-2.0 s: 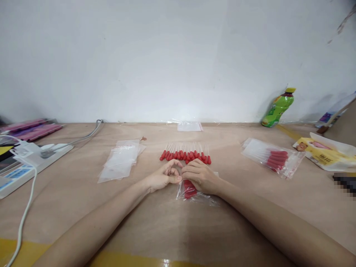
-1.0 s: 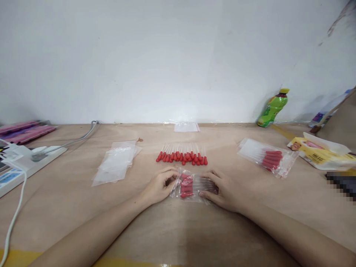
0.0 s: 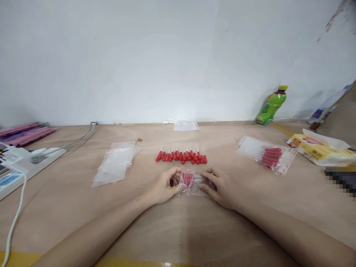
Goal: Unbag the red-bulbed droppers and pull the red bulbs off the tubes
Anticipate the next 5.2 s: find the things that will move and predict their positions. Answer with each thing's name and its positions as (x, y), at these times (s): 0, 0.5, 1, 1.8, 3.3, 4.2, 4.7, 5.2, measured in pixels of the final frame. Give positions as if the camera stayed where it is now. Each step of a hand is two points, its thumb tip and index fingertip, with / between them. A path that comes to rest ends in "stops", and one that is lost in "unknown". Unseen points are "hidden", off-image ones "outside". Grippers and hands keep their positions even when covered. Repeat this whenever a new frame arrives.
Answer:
bunch of red-bulbed droppers: (191, 180) (191, 182) (189, 182) (149, 136) (164, 153) stops
left hand: (186, 185)/(187, 177) (185, 183)/(189, 178) (185, 184)/(189, 181) (148, 140)/(147, 136) (164, 151)/(162, 153) (184, 188)/(189, 174) (183, 189)/(192, 182) (183, 191)/(192, 182)

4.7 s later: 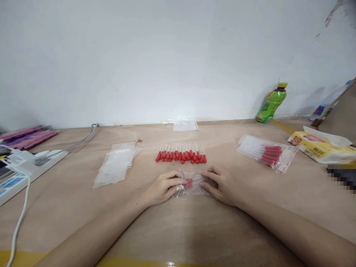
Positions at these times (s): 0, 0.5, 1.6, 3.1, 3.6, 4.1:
bunch of red-bulbed droppers: (190, 183) (188, 182) (158, 161) (154, 153) (155, 154) (156, 155)
left hand: (183, 189)/(191, 182) (183, 190)/(191, 181) (151, 164)/(155, 159) (154, 155)/(156, 151) (153, 160)/(156, 153) (182, 189)/(192, 175)
right hand: (204, 184)/(200, 176) (204, 185)/(200, 176) (207, 185)/(201, 176) (206, 185)/(201, 177) (207, 182)/(201, 175) (203, 198)/(193, 178)

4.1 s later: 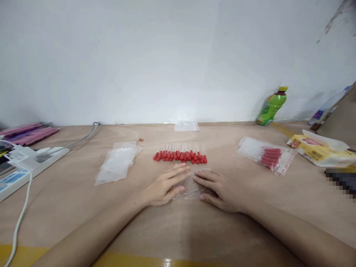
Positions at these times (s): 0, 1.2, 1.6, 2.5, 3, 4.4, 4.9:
clear zip bag: (191, 183) (175, 170) (118, 160) stops
clear zip bag: (268, 155) (266, 154) (258, 141) (187, 185) (183, 186) stops
left hand: (182, 188)/(192, 175) (165, 167)/(161, 170) (112, 161)/(106, 154) (190, 183)/(195, 181) (190, 186)/(196, 172) (194, 183)/(199, 184) (194, 183)/(197, 185)
right hand: (203, 198)/(193, 178) (254, 157)/(252, 159) (253, 136)/(254, 137) (200, 179)/(200, 180) (204, 183)/(200, 180) (201, 185)/(200, 187) (201, 187)/(200, 189)

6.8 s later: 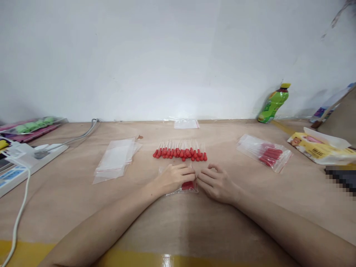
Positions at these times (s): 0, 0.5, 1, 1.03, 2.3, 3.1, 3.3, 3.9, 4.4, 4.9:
bunch of red-bulbed droppers: hidden hidden (183, 177) (184, 177) (197, 173) (226, 155) (233, 135) (203, 151) stops
left hand: (191, 176)/(191, 180) (185, 173)/(188, 173) (180, 194)/(184, 172) (180, 193)/(185, 171) (183, 187)/(187, 169) stops
right hand: (200, 180)/(200, 184) (199, 184)/(197, 184) (195, 191)/(193, 178) (195, 191)/(193, 179) (199, 180)/(198, 170) (233, 152)/(228, 147) (239, 138)/(238, 130) (208, 157)/(201, 150) (203, 169)/(202, 170) (196, 184)/(199, 180)

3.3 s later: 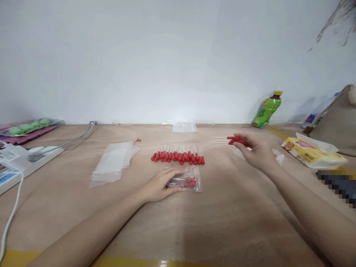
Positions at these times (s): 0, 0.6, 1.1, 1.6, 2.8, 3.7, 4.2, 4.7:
clear zip bag: (183, 179) (183, 179) (183, 180) (182, 181) (179, 184) (176, 185) (176, 186) (161, 164)
bunch of red-bulbed droppers: (230, 140) (201, 155) stops
bunch of red-bulbed droppers: (185, 182) (185, 182) (185, 182) (188, 183) (204, 153) stops
left hand: (181, 189)/(185, 173) (181, 189)/(185, 174) (182, 191)/(186, 172) (182, 191)/(185, 172) (186, 199)/(194, 181) (185, 197)/(193, 181) (172, 174)/(168, 170) (156, 156)/(151, 154)
right hand: (235, 143)/(234, 135) (205, 161)/(199, 154) (201, 173)/(200, 174) (194, 188)/(197, 184) (208, 152)/(201, 149) (199, 190)/(191, 179) (230, 151)/(231, 151) (247, 155)/(248, 156)

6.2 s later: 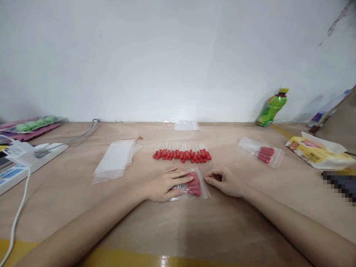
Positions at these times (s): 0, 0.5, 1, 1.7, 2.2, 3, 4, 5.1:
clear zip bag: (187, 185) (183, 184) (184, 183) (185, 182) (186, 178) (186, 178) (186, 177) (186, 176)
bunch of red-bulbed droppers: hidden hidden hidden (187, 179) (188, 175) (193, 176) (200, 175) (214, 148)
left hand: (184, 193)/(195, 178) (193, 178)/(201, 179) (198, 178)/(195, 182) (190, 173)/(194, 173) (188, 190)/(191, 168) (188, 188)/(191, 170) (187, 184)/(190, 169) (186, 184)/(189, 169)
right hand: (206, 178)/(206, 181) (202, 182)/(200, 184) (205, 179)/(205, 185) (200, 176)/(196, 179) (194, 180)/(194, 172) (203, 181)/(195, 175) (208, 195)/(199, 171) (218, 155)/(213, 154)

